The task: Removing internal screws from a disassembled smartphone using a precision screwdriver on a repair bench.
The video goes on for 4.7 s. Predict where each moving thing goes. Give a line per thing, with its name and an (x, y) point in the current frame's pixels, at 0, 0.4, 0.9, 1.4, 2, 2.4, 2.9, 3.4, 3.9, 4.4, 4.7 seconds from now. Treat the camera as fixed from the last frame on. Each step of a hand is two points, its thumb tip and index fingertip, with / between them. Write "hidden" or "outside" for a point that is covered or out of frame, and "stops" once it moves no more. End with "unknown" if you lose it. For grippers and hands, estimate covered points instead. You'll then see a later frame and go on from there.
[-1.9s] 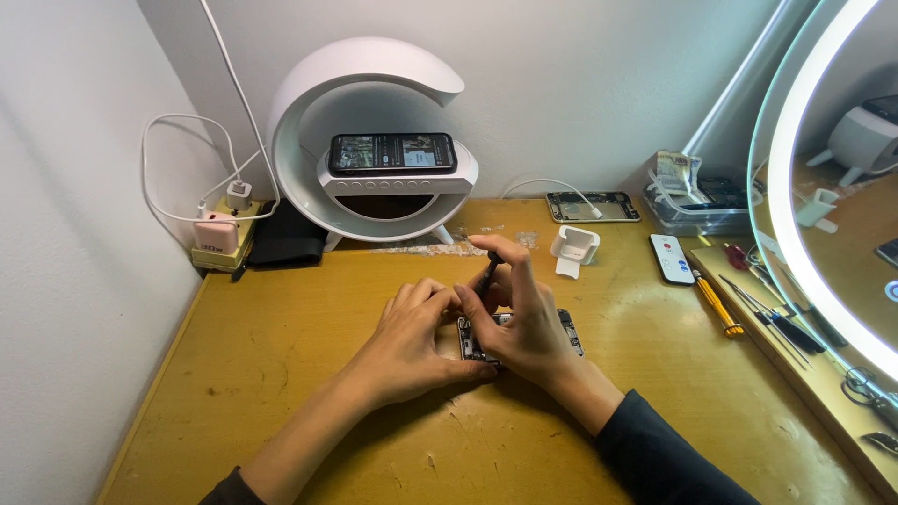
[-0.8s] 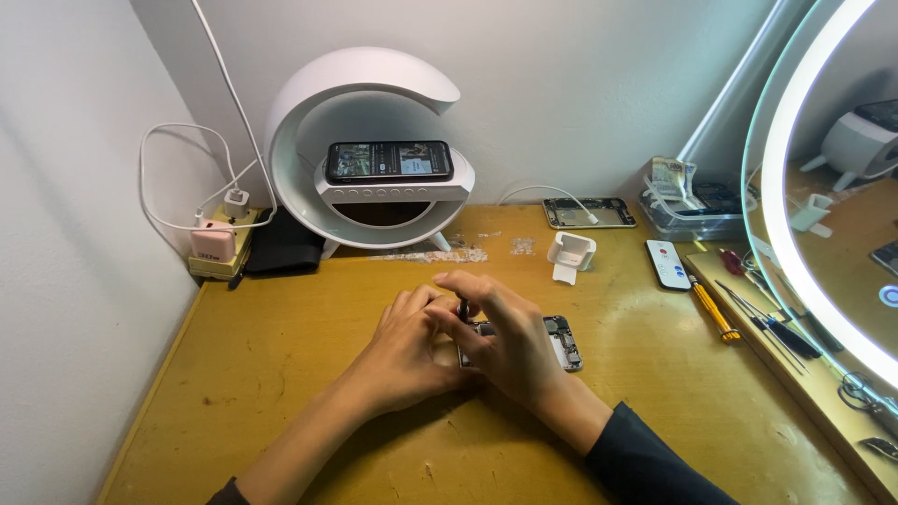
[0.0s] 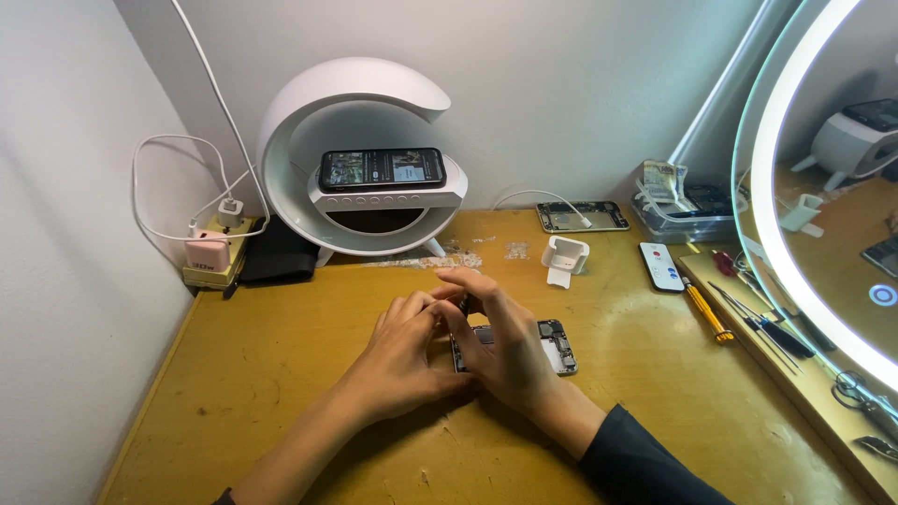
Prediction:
black precision screwdriver: (463, 306) (468, 313) (467, 319) (470, 316) (470, 317) (466, 320) (468, 313) (466, 314) (537, 278) (528, 286) (525, 286)
left hand: (480, 383)/(471, 316) (478, 378)/(464, 336) (477, 382)/(461, 339) (485, 385)/(470, 329) (482, 386)/(463, 337) (476, 383)/(463, 337) (480, 383)/(454, 341) (472, 378)/(458, 339) (472, 382)/(456, 326) stops
right hand: (444, 312)/(445, 275) (455, 319)/(451, 281) (452, 319)/(447, 282) (440, 326)/(459, 285) (452, 319)/(459, 288) (440, 325)/(451, 294) (446, 321)/(455, 279) (447, 319)/(447, 279) (516, 279)/(557, 224) (508, 289)/(534, 238) (504, 291)/(528, 239)

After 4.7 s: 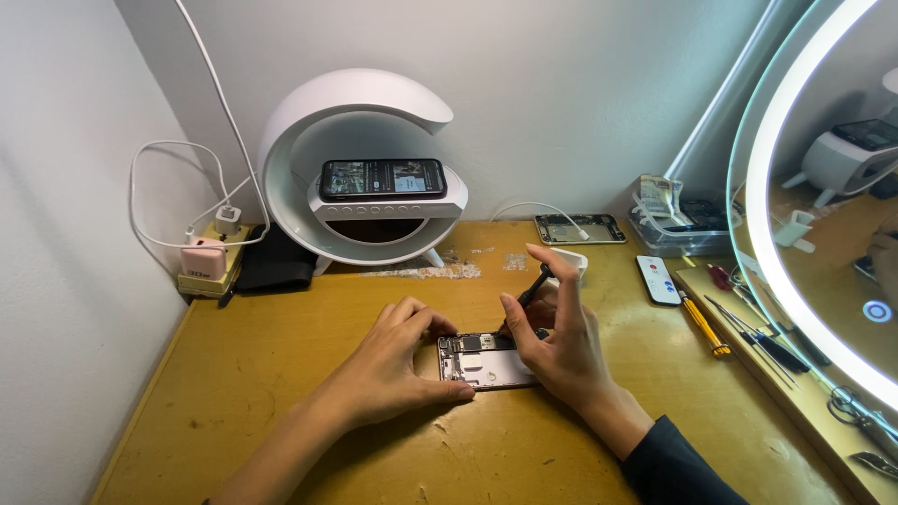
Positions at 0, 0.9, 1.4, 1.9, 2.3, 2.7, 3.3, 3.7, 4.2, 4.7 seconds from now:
right hand: (503, 303)/(529, 252) (496, 308)/(523, 256) (489, 315)/(512, 260) (495, 311)/(516, 256) (490, 311)/(512, 256) (499, 315)/(506, 257) (501, 310)/(509, 254) (505, 310)/(509, 249) (495, 308)/(514, 244) (501, 306)/(522, 240)

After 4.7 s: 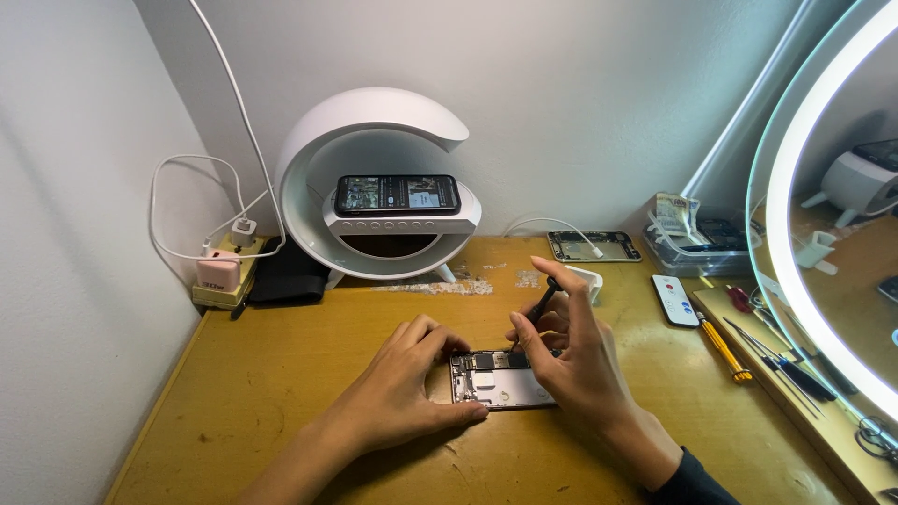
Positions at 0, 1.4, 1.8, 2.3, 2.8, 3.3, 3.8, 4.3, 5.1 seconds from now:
opened smartphone with exposed logic board: (512, 379) (513, 380) (514, 380) (513, 379) (512, 380) (514, 383) (513, 385) (505, 379) (487, 375)
right hand: (515, 325)/(537, 259) (516, 321)/(551, 262) (515, 321)/(549, 259) (517, 326)/(531, 271) (502, 332)/(519, 274) (504, 334)/(519, 279) (508, 333)/(510, 285) (510, 327)/(543, 264) (509, 328)/(542, 261)

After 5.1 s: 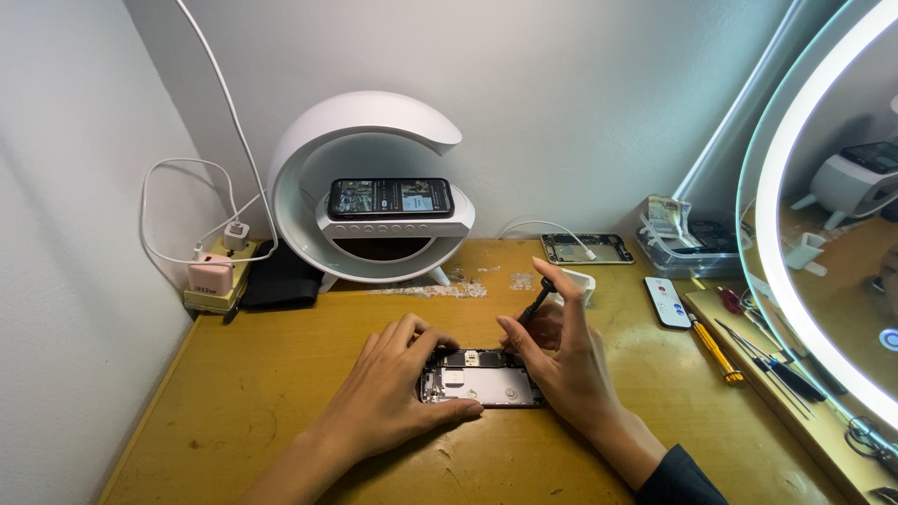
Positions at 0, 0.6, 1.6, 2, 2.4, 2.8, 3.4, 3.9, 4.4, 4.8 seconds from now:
right hand: (503, 331)/(535, 264) (495, 332)/(516, 283) (501, 337)/(518, 274) (510, 336)/(525, 271) (488, 342)/(511, 283) (498, 331)/(521, 274) (509, 322)/(536, 266) stops

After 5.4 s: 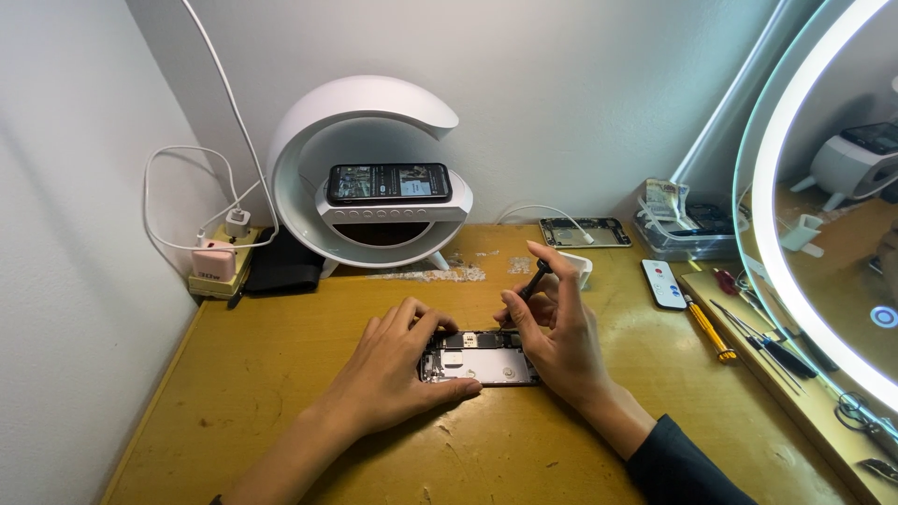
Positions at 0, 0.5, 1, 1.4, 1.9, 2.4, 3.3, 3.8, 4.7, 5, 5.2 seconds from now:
black precision screwdriver: (523, 295) (514, 300) (510, 303) (510, 304) (507, 305) (506, 303) (533, 300) (524, 305) (512, 315) (519, 308) (520, 306)
right hand: (505, 301)/(530, 250) (501, 311)/(515, 256) (501, 317)/(509, 261) (498, 314)/(508, 261) (495, 315)/(501, 260) (488, 319)/(503, 256) (511, 310)/(545, 249) (503, 318)/(533, 255) (511, 338)/(507, 273) (518, 332)/(519, 263) (500, 315)/(519, 262)

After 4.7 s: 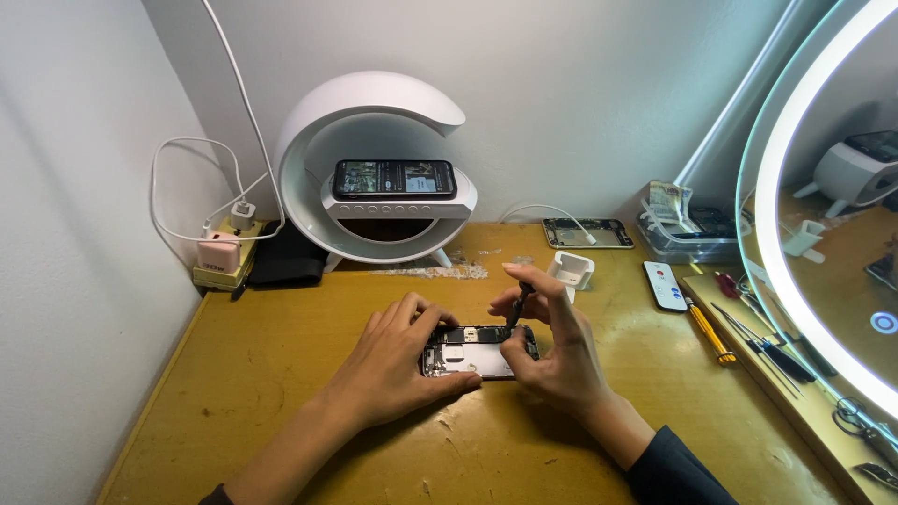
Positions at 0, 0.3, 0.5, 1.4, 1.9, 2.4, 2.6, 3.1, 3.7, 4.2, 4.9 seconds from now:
black precision screwdriver: (515, 311) (522, 304) (524, 303) (519, 302) (520, 302) stops
right hand: (513, 334)/(511, 270) (521, 329)/(524, 260) (503, 311)/(524, 259) (508, 315)/(518, 260) (505, 315)/(518, 262) (505, 315)/(515, 263) (505, 310)/(525, 254) (511, 305)/(533, 250) (509, 308)/(536, 252) (506, 313)/(528, 260) (515, 318)/(527, 252)

